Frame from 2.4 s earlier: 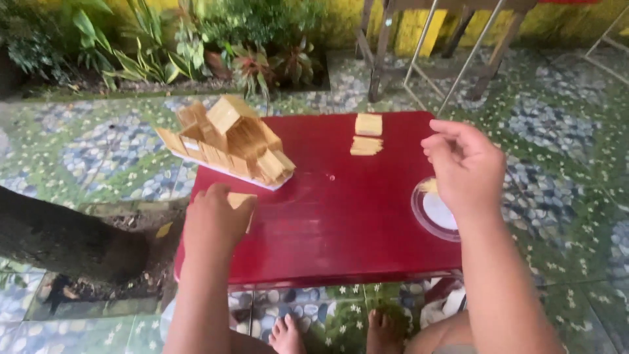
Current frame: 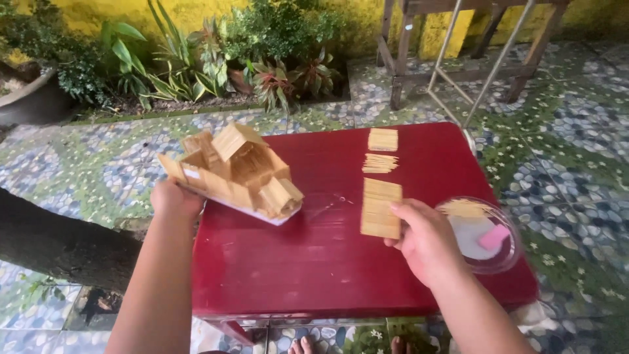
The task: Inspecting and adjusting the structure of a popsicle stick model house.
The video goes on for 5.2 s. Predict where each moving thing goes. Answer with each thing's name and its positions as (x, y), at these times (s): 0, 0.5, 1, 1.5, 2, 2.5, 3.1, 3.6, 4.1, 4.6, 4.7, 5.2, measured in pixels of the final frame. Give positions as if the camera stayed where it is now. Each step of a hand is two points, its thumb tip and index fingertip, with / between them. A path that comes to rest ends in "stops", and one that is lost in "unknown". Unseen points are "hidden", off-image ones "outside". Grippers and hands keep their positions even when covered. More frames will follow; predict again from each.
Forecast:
wooden stick model house: (239, 175) (263, 197) (297, 227) (316, 231) (302, 219) (288, 209) (290, 208) (286, 204) (290, 206) (277, 200) stops
flat rectangular stick panel: (381, 208) (366, 208) (375, 212) (384, 210) (375, 207) (388, 202) (394, 199) stops
right hand: (390, 203)/(387, 204) (390, 208)/(362, 202) (396, 212)/(373, 208) (401, 210)/(379, 206) (396, 206)/(372, 200) (411, 199)/(389, 193) (418, 199)/(408, 189) stops

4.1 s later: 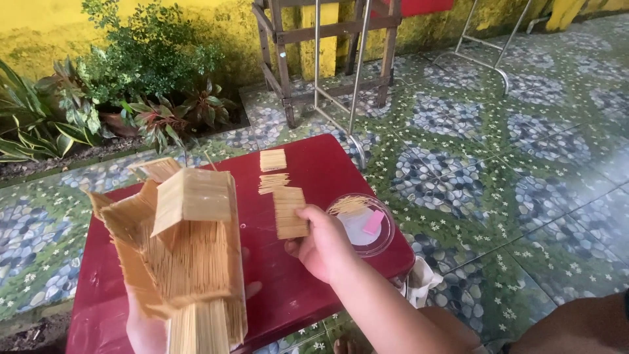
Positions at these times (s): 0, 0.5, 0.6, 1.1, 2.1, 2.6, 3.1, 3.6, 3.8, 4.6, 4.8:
wooden stick model house: (185, 251) (167, 248) (165, 245) (166, 246) hidden hidden hidden (160, 240) (159, 239) (169, 238) (164, 239)
flat rectangular stick panel: (291, 213) (290, 213) (289, 213) (289, 214) (289, 213) (290, 214) (296, 213) (268, 211) (250, 224) (214, 258) (204, 269)
left hand: (139, 309)/(165, 273) (118, 275)/(131, 309) (115, 274)/(129, 296) (173, 289)/(119, 273) unknown
right hand: (298, 211)/(293, 204) (298, 212)/(291, 204) (297, 213)/(291, 205) (297, 213)/(291, 205) (299, 212)/(290, 204) (301, 212)/(295, 204) (302, 211)/(296, 202) (277, 213)/(275, 209) (265, 224)/(264, 229) (231, 259)/(241, 270) (225, 268)/(229, 272)

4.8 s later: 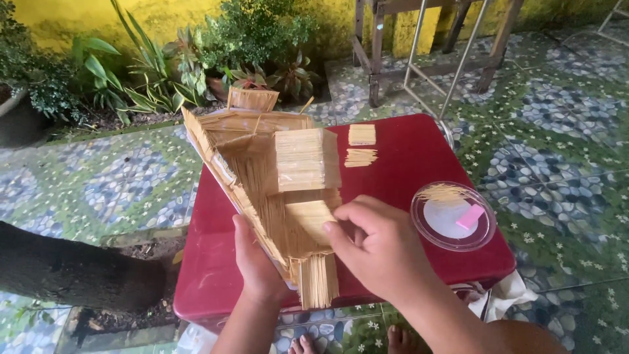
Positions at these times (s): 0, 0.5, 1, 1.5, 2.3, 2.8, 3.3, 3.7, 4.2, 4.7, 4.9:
flat rectangular stick panel: (313, 221) (311, 220) (314, 219) (310, 221) (302, 225) (295, 225) (294, 227) (297, 222) (309, 221) (293, 223) (293, 224)
left hand: (237, 215)/(291, 187) (237, 217)/(289, 190) (240, 217)/(289, 193) (237, 215)/(287, 191) (240, 216)/(290, 189) (243, 216)/(292, 194) (242, 217)/(292, 196) (250, 221)/(282, 210) (248, 217)/(288, 202) (245, 215)/(294, 193) (245, 214)/(293, 192)
right hand: (330, 225)/(334, 229) (330, 224)/(330, 224) (326, 228)/(333, 215) (333, 225)/(324, 224) (319, 239)/(305, 226) (313, 244)/(299, 229) (308, 246)/(296, 228) (307, 249)/(297, 232) (325, 239)/(312, 225) (311, 243)/(298, 226) (308, 244)/(296, 224)

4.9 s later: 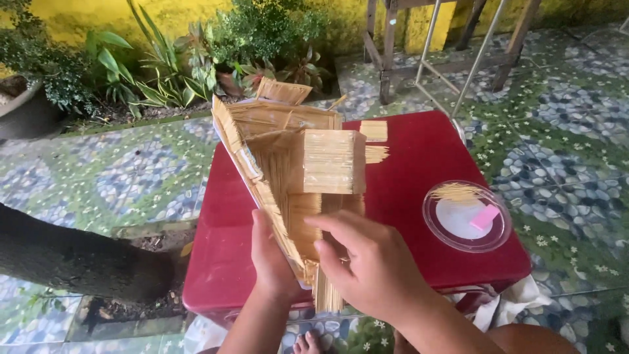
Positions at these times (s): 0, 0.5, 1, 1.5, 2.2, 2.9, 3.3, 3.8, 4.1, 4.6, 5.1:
left hand: (256, 209)/(304, 188) (256, 209)/(302, 188) (255, 209)/(302, 188) (254, 208)/(301, 186) (257, 208)/(302, 186) (255, 209)/(302, 188) (253, 213)/(290, 197) (251, 213)/(299, 197) (251, 211)/(293, 195) stops
right hand: (320, 241)/(308, 221) (317, 243)/(307, 219) (316, 247)/(307, 216) (313, 254)/(300, 219) (312, 253)/(305, 216) (322, 248)/(300, 219) (332, 250)/(308, 215) (329, 248)/(307, 213) stops

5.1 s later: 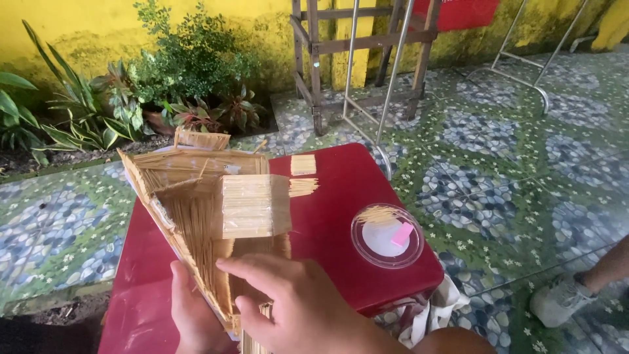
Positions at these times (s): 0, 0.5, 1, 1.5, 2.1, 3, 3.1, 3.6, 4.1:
right hand: (242, 293)/(220, 261) (243, 293)/(221, 261) (241, 294)/(220, 261) (232, 301)/(214, 271) (241, 296)/(218, 269) (238, 296)/(223, 268) stops

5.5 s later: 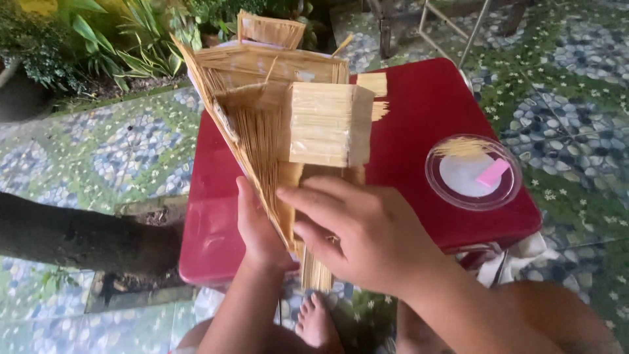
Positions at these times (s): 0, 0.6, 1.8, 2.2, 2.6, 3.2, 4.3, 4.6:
wooden stick model house: (280, 146) (283, 148) (285, 154) stops
right hand: (301, 221)/(284, 199) (298, 225)/(290, 190) (293, 228)/(292, 195) (296, 229)/(293, 194) (296, 226)/(291, 193) (300, 224)/(291, 191) (297, 224)/(296, 191) (297, 224)/(296, 191)

